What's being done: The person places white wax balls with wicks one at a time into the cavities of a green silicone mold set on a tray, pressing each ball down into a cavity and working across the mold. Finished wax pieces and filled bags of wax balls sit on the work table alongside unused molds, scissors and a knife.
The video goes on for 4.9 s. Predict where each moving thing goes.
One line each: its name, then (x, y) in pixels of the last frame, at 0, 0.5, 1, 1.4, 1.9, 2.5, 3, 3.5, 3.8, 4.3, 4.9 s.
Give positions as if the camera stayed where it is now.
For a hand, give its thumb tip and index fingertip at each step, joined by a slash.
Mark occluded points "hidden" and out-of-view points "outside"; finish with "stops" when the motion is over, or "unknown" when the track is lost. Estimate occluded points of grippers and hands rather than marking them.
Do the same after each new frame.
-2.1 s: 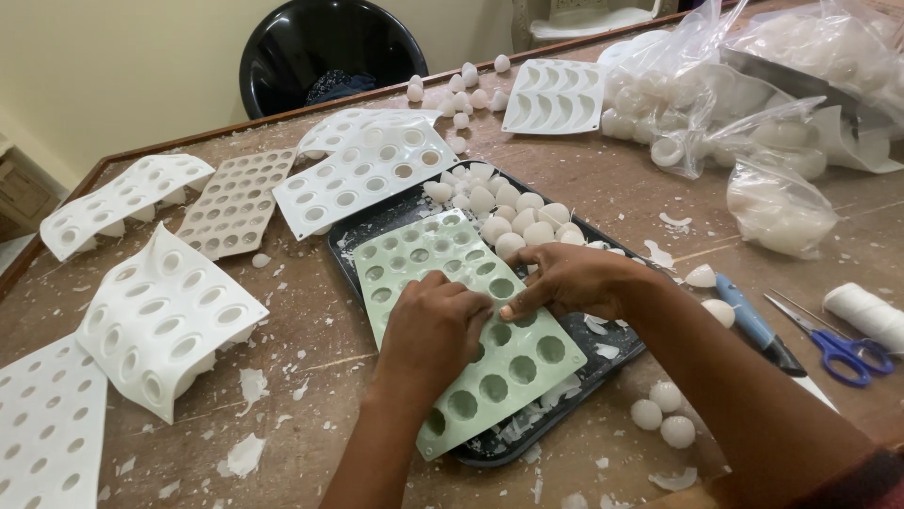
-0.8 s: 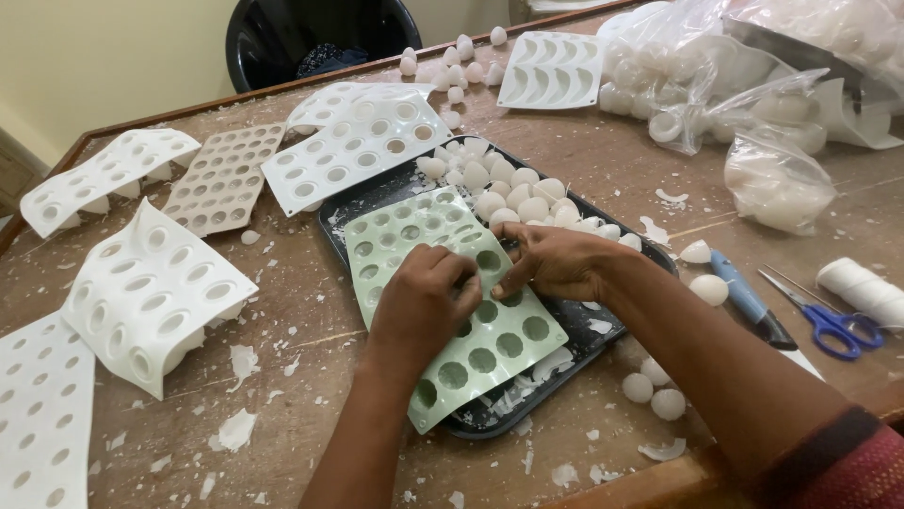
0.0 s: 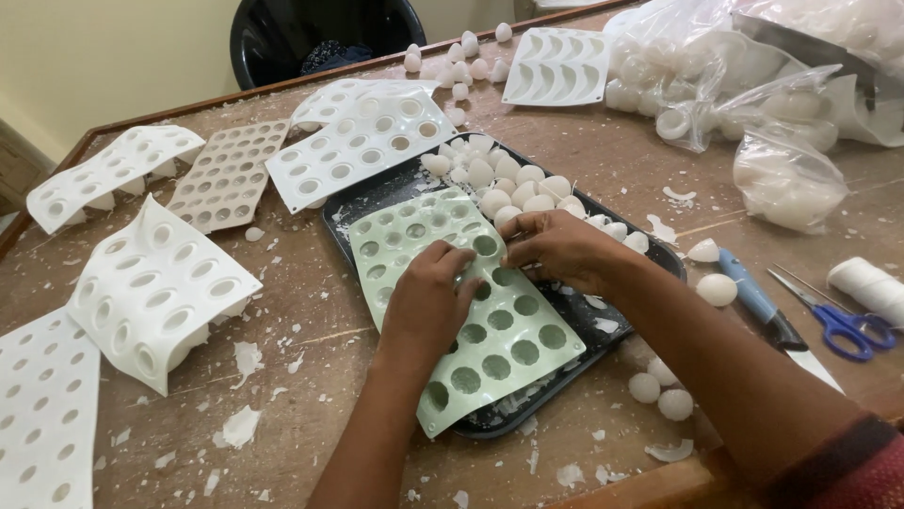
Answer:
left hand: (481, 283)/(472, 256) (476, 281)/(470, 256) (470, 269)/(465, 259) (461, 258)/(461, 254) (466, 269)/(465, 253) (470, 277)/(464, 261) (455, 255)/(450, 251) (418, 250)/(404, 269) (385, 273)/(359, 299) (403, 292)/(372, 325) (387, 254)/(384, 262)
right hand: (504, 262)/(494, 246) (490, 269)/(477, 255) (482, 270)/(469, 256) (484, 270)/(474, 258) (483, 268)/(477, 251) (484, 247)/(481, 250) (481, 261)/(476, 246) (487, 284)/(483, 237) (487, 247)/(486, 235) (485, 266)/(474, 256) (478, 258)/(467, 243)

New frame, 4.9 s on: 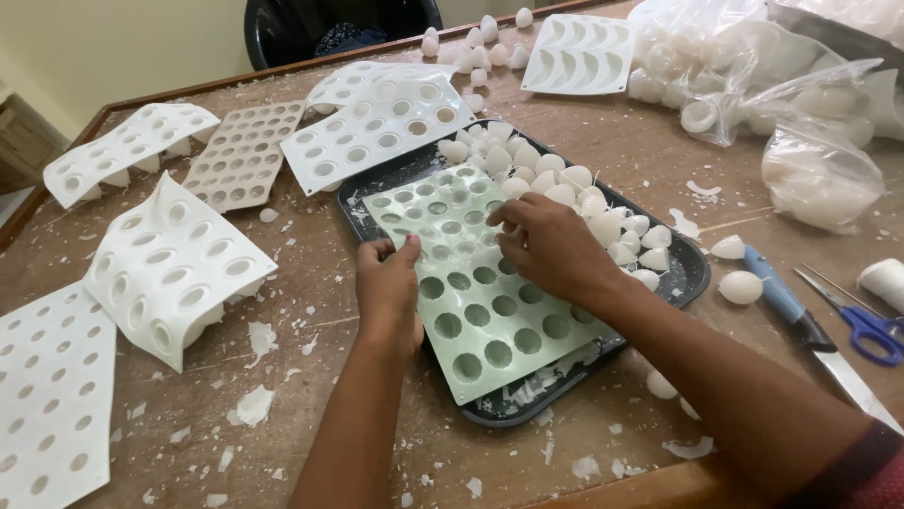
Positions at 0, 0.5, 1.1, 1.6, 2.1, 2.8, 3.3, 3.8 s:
bunch of white wax balls: (671, 389) (671, 389) (671, 389) (671, 389) (671, 389) (682, 397) (746, 288) (758, 287)
left hand: (409, 238)/(406, 246) (412, 250)/(396, 238) (410, 252)/(388, 234) (408, 251)/(391, 235) (398, 257)/(395, 237) (407, 248)/(396, 240) (404, 244)/(401, 236) (415, 244)/(412, 242)
right hand: (502, 244)/(492, 229) (496, 231)/(482, 223) (489, 249)/(487, 249) (453, 276)/(434, 237) (467, 254)/(451, 240) (672, 424)/(649, 410) (723, 308)/(707, 298) (462, 252)/(456, 247)

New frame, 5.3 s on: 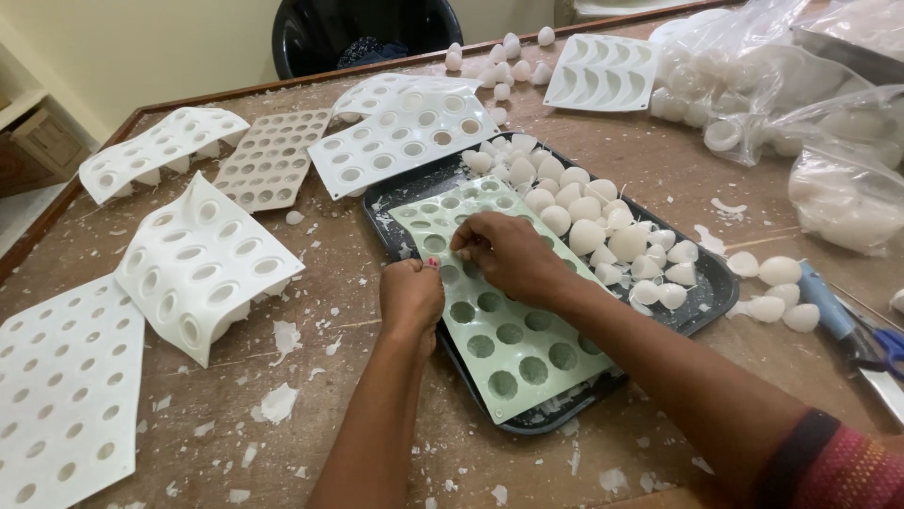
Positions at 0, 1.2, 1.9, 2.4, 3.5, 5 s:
left hand: (438, 260)/(451, 273) (434, 258)/(447, 265) (433, 257)/(447, 261) (434, 258)/(447, 261) (435, 259)/(440, 261) (430, 255)/(432, 261)
right hand: (469, 255)/(460, 249) (500, 244)/(487, 251) (518, 246)/(497, 259) (531, 230)/(517, 239) (501, 248)/(486, 256) (457, 291)/(454, 253)

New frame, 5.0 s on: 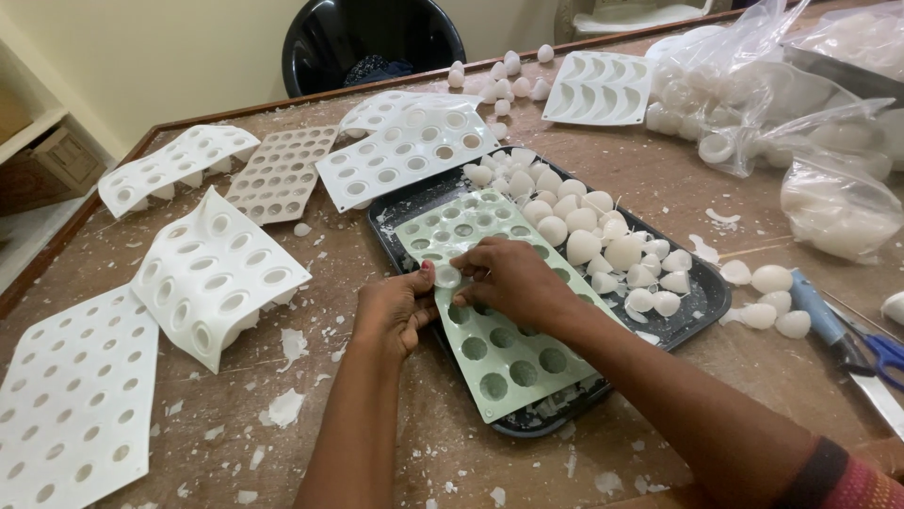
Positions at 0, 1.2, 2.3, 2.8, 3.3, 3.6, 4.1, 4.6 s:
small white wax candle: (446, 276) (532, 197) hidden hidden hidden hidden hidden hidden
left hand: (432, 266)/(435, 272) (435, 264)/(443, 270) (439, 283)/(418, 278) (450, 268)/(424, 265) (459, 270)/(424, 257) (458, 263)/(456, 266) (457, 266)/(457, 263) (453, 274)/(446, 262)
right hand: (459, 301)/(456, 264) (530, 203)/(521, 194) (488, 267)/(471, 265) (486, 278)/(470, 262) (479, 289)/(465, 261) (481, 285)/(466, 255) (483, 282)/(467, 252) (484, 276)/(464, 247)

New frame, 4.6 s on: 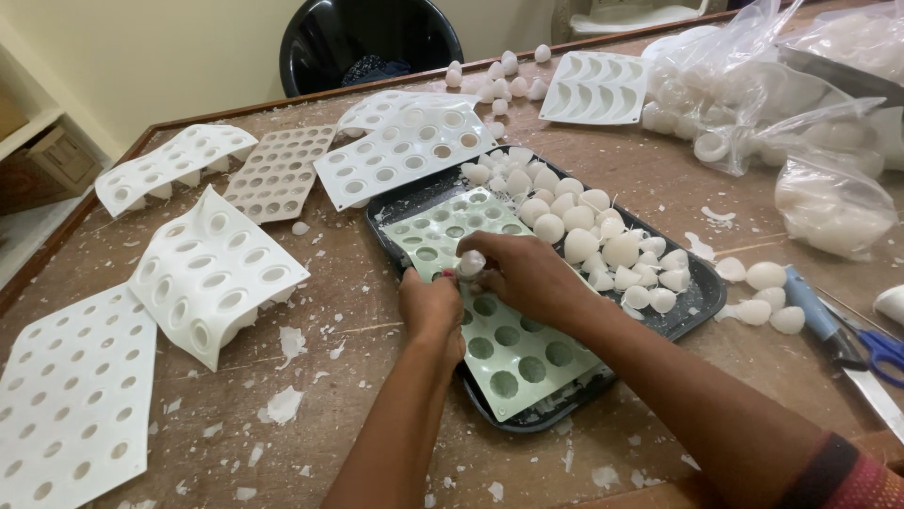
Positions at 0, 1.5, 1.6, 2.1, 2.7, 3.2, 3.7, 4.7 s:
small white wax candle: (488, 269) (488, 269) (488, 269) (488, 269) (485, 263) (485, 265) (484, 262) (618, 203)
left hand: (451, 274)/(444, 262) (458, 269)/(433, 270) (455, 264)/(441, 268) (473, 277)/(446, 277) (469, 267)/(460, 268) (468, 267)/(453, 269) (467, 266)/(460, 267) (473, 270)/(464, 270)
right hand: (482, 276)/(463, 247) (487, 273)/(471, 267) (482, 278)/(477, 277) (499, 282)/(487, 253) (490, 291)/(478, 249) (494, 282)/(478, 252) (505, 269)/(481, 245) (609, 160)/(595, 178)

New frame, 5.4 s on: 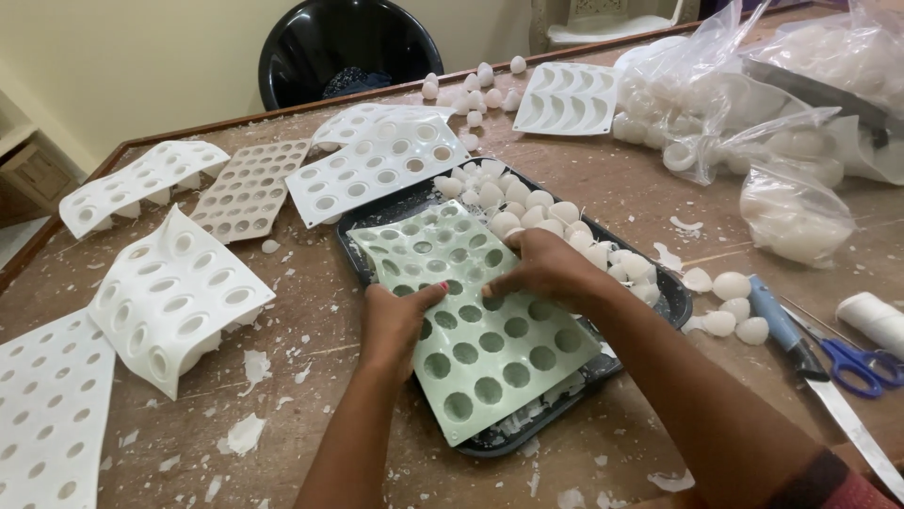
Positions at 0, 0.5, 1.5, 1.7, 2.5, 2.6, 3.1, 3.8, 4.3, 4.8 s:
small white wax candle: (475, 271) (475, 271) (475, 271) (475, 271) (475, 271) (475, 271) (477, 277) (477, 272) (476, 272) (458, 254)
left hand: (444, 288)/(431, 289) (409, 263)/(367, 264) (454, 249)/(448, 244) (466, 244)/(476, 225) (473, 258)/(470, 257) (466, 253)/(462, 252) (476, 285)/(471, 263) (484, 301)/(470, 260) (486, 295)/(475, 256) (472, 270)/(463, 240)
right hand: (488, 295)/(496, 272) (486, 272)/(481, 267) (495, 271)/(484, 260) (494, 271)/(485, 259) (485, 266)/(487, 255) (485, 266)/(486, 256) (495, 285)/(489, 252) (496, 283)/(489, 252) (500, 280)/(485, 256) (498, 274)/(488, 255)

